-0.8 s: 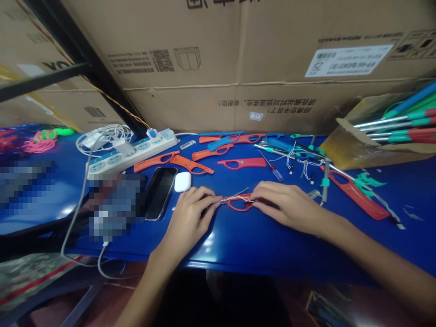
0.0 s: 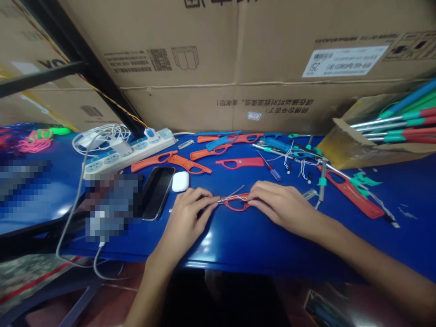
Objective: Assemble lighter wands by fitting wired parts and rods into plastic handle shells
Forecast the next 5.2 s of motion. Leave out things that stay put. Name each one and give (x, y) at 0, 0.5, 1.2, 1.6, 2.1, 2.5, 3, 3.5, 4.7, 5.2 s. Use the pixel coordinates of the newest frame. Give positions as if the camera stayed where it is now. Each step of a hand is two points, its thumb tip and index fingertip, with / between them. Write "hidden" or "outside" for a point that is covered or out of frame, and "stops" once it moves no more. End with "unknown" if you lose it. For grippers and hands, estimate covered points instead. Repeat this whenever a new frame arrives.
metal rod with green collar and wires: (220, 200) (220, 201) (218, 200) (218, 200) hidden hidden hidden (173, 212) hidden hidden
left hand: (216, 205)/(222, 201) (216, 204)/(222, 200) (214, 204)/(220, 199) (215, 204)/(220, 199) (246, 205)/(243, 203) (247, 198)/(244, 198) (250, 199)/(247, 198) (250, 200)/(247, 200) (247, 203)/(251, 203) (248, 211)/(252, 208)
right hand: (250, 201)/(249, 203) (253, 199)/(249, 203) (259, 212)/(242, 200) (259, 212)/(245, 206) (260, 204)/(247, 206) (261, 207)/(250, 208) (263, 209)/(249, 209) (263, 211)/(252, 210) (263, 215)/(249, 210) (264, 215)/(249, 209)

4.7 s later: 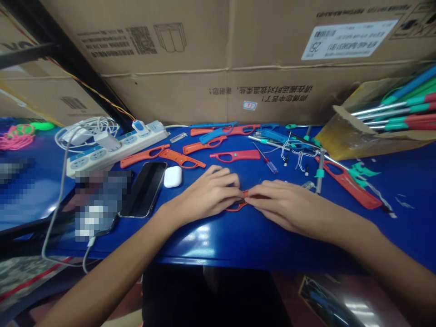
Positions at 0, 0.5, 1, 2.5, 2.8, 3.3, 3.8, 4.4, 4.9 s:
left hand: (241, 198)/(246, 198) (243, 206)/(246, 203) (239, 203)/(243, 199) (238, 199)/(235, 200) (238, 196)/(233, 198) (236, 199)/(233, 198) (229, 201)/(232, 196) (227, 203)/(230, 202) (228, 202)/(226, 201)
right hand: (258, 210)/(244, 205) (259, 210)/(245, 204) (258, 210)/(245, 204) (252, 202)/(243, 202) (252, 203)/(244, 204) (251, 202)/(246, 204) (250, 203)/(241, 199) (251, 203)/(236, 201) (250, 204)/(236, 201)

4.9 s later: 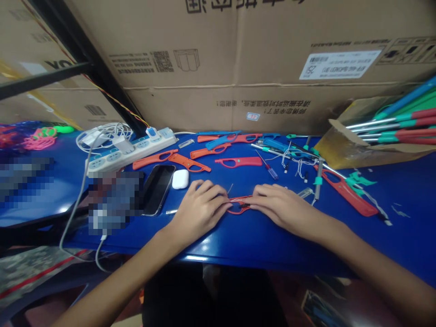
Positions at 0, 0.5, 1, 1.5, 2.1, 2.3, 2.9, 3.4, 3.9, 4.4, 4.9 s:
red lighter handle shell: (241, 204) (242, 204) (245, 205) (243, 205) (244, 204) (247, 202) (249, 201) (243, 200) (251, 198) stops
metal rod with green collar and wires: (172, 212) (174, 209) (173, 209) (175, 210) (174, 209) (180, 208) (190, 202) (203, 199) stops
small clear gas tank: (305, 193) (305, 193) (305, 193) (305, 193) (305, 193) (305, 193) (305, 193) (305, 193) (305, 193) (305, 193) (276, 170)
left hand: (232, 204)/(229, 203) (239, 199)/(233, 199) (240, 199)/(233, 201) (237, 198)/(235, 198) (238, 198)/(238, 198) (243, 211)/(242, 205) (243, 213)/(241, 206) (236, 182)/(237, 173) (218, 159)/(220, 156) (199, 148)/(202, 146) (238, 171)/(241, 161)
right hand: (252, 207)/(239, 204) (253, 207)/(241, 204) (253, 206)/(243, 203) (253, 206)/(243, 204) (254, 206)/(242, 203) (254, 206)/(243, 203) (260, 212)/(247, 207) (259, 213)/(249, 208) (298, 155)/(289, 152) (304, 177)/(303, 177) (279, 176)/(280, 176)

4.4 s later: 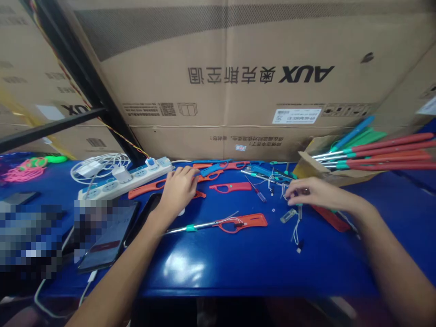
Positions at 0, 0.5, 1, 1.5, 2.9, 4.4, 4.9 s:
small clear gas tank: (289, 215) (263, 195) (236, 192) (233, 190) (236, 199) (245, 205) (244, 203)
left hand: (197, 177)/(199, 175) (232, 197)/(234, 188) (233, 197)/(234, 193) (230, 196)/(231, 192) (238, 203)/(238, 200) (245, 209)/(249, 205) (243, 207)/(248, 203)
right hand: (287, 200)/(287, 199) (267, 200)/(268, 200) (271, 204)/(275, 205) (269, 205)/(276, 208) (260, 207)/(263, 209) (254, 204)/(258, 199) (254, 201)/(252, 195)

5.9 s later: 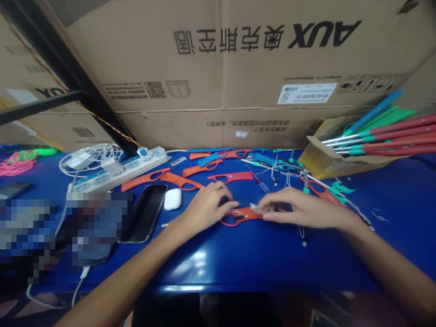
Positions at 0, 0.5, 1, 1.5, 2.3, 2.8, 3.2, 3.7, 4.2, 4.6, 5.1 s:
small clear gas tank: (258, 210) (254, 207) (255, 205) (255, 204) (267, 193) (269, 199) stops
left hand: (238, 202)/(233, 201) (238, 205)/(237, 208) (239, 206)/(241, 208) (238, 207)/(240, 209) (226, 192)/(227, 190) (214, 177)/(216, 173) (185, 160)/(187, 157) (189, 162)/(191, 160) (192, 163)/(195, 163) (194, 164)/(197, 164) (197, 167)/(201, 166)
right hand: (264, 217)/(256, 215) (260, 215)/(254, 213) (256, 210)/(249, 207) (255, 210)/(249, 206) (269, 196)/(262, 195) (274, 199)/(271, 197) (294, 160)/(286, 159) (290, 168)/(283, 162) (283, 161)/(274, 159) (278, 154)/(269, 152) (277, 150)/(277, 150)

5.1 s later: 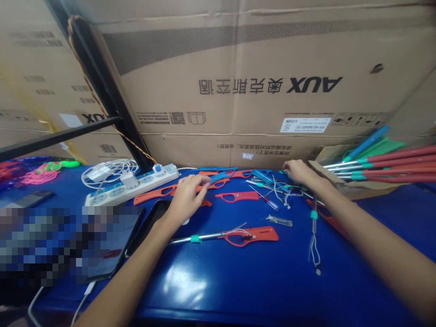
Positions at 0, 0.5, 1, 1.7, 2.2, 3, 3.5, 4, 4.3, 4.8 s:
red lighter handle shell: (253, 235) (253, 235) (253, 235) (246, 237) (246, 236) (245, 234) stops
small green plastic trigger: hidden hidden (250, 207) (239, 228) (238, 232) (236, 233) (237, 231) stops
left hand: (208, 184)/(211, 184) (210, 185)/(213, 185) (251, 216)/(250, 202) (237, 225)/(235, 224) (235, 233)/(228, 231) (231, 231)/(226, 233) (232, 229)/(228, 231) (237, 231)/(228, 227) stops
right hand: (282, 171)/(282, 172) (284, 174)/(285, 173) (252, 199)/(254, 202) (261, 239)/(250, 235) (259, 239)/(249, 239) (257, 239)/(248, 241) (255, 238)/(245, 237) stops

